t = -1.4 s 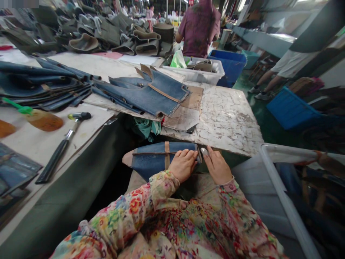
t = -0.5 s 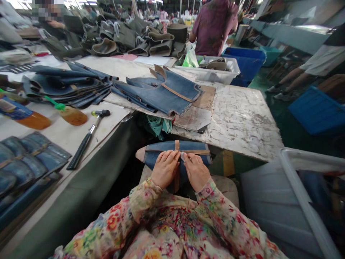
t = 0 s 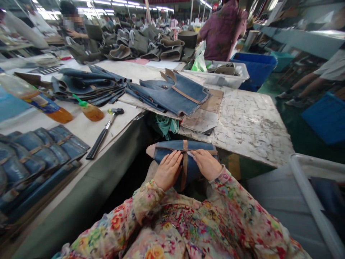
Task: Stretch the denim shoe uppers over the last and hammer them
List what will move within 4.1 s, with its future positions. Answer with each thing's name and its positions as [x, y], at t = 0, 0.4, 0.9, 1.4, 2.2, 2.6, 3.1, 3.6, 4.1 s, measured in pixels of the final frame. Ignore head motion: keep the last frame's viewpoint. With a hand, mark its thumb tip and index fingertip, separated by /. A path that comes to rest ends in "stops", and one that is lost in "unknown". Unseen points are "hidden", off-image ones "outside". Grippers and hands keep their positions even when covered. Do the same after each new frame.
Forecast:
left hand: [181, 166]/[183, 156] [183, 158]/[185, 153] [183, 160]/[187, 154] [184, 159]/[189, 152] [187, 159]/[189, 154] [186, 160]/[189, 154] [180, 160]/[185, 152] [173, 159]/[177, 151] [156, 157]/[158, 151]
right hand: [194, 158]/[190, 153] [191, 156]/[188, 154] [191, 156]/[187, 151] [194, 156]/[190, 149] [218, 159]/[216, 152] [208, 160]/[204, 154] [202, 157]/[198, 151] [183, 156]/[177, 151] [164, 154]/[159, 151]

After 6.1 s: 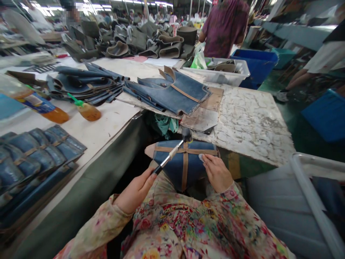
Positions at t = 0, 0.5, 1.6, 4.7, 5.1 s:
hammer with black grip: [163, 164] [167, 172] [111, 129] [103, 127] [103, 127]
left hand: [157, 176]/[160, 177] [155, 183]/[158, 180] [112, 140]/[109, 139] [170, 136]/[172, 134] [173, 110]/[176, 104]
right hand: [206, 164]/[201, 156] [206, 164]/[202, 156] [219, 152]/[218, 151] [259, 138]/[259, 142] [184, 130]/[185, 133]

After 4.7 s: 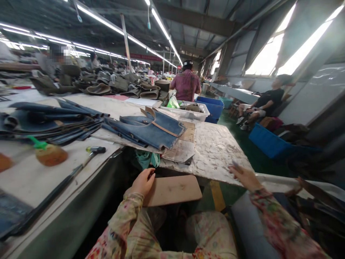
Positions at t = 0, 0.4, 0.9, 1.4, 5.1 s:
blue denim shoe upper with tan strips: [157, 129] [157, 129] [159, 129] [164, 129] [190, 117]
left hand: [154, 174]/[155, 170] [156, 146]/[159, 140] [156, 147]/[160, 141] [164, 133]/[161, 135] [106, 101]/[107, 87]
right hand: [228, 166]/[229, 169] [168, 165]/[168, 168] [168, 165]/[166, 167] [168, 149]/[164, 143] unknown

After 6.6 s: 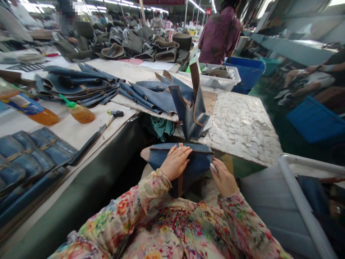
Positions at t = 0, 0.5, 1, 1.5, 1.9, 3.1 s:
left hand: [187, 160]/[192, 150] [187, 164]/[193, 155] [200, 161]/[202, 154] [211, 162]/[211, 156] [207, 162]/[207, 156] [177, 165]/[180, 154]
right hand: [213, 169]/[209, 161] [214, 174]/[212, 162] [213, 160]/[211, 155] [218, 162]/[216, 153] [213, 161]/[210, 154] [189, 159]/[186, 152]

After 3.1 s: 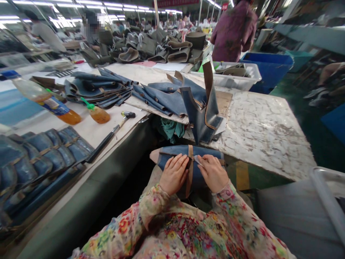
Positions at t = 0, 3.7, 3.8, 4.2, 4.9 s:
left hand: [186, 170]/[189, 159] [186, 168]/[189, 159] [185, 167]/[189, 159] [179, 166]/[184, 158] [171, 164]/[176, 158]

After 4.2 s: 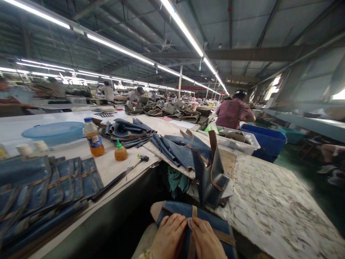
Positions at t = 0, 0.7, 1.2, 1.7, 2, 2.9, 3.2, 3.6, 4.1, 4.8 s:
hammer with black grip: [123, 175] [123, 175] [123, 175] [123, 175] [123, 175] [123, 175] [123, 175] [123, 175] [125, 173] [137, 188]
blue denim shoe upper with tan strips: [194, 227] [194, 229] [195, 229] [195, 228] [194, 228] [195, 230] [196, 231] [196, 232] [196, 233] [196, 235]
left hand: [182, 232]/[189, 221] [174, 225]/[180, 218] [162, 214]/[167, 210] [168, 224]/[176, 216] [164, 222]/[172, 214] [169, 225]/[176, 214] [185, 234]/[191, 223] [166, 222]/[170, 214] [126, 177]/[125, 172] [139, 190]/[139, 192]
right hand: [198, 234]/[188, 221] [188, 229]/[179, 219] [187, 229]/[178, 218] [182, 226]/[174, 217] [178, 223]/[170, 216] [185, 222]/[178, 214] [198, 229]/[190, 219] [196, 227]/[191, 218] [196, 231]/[192, 218] [202, 240]/[199, 219]

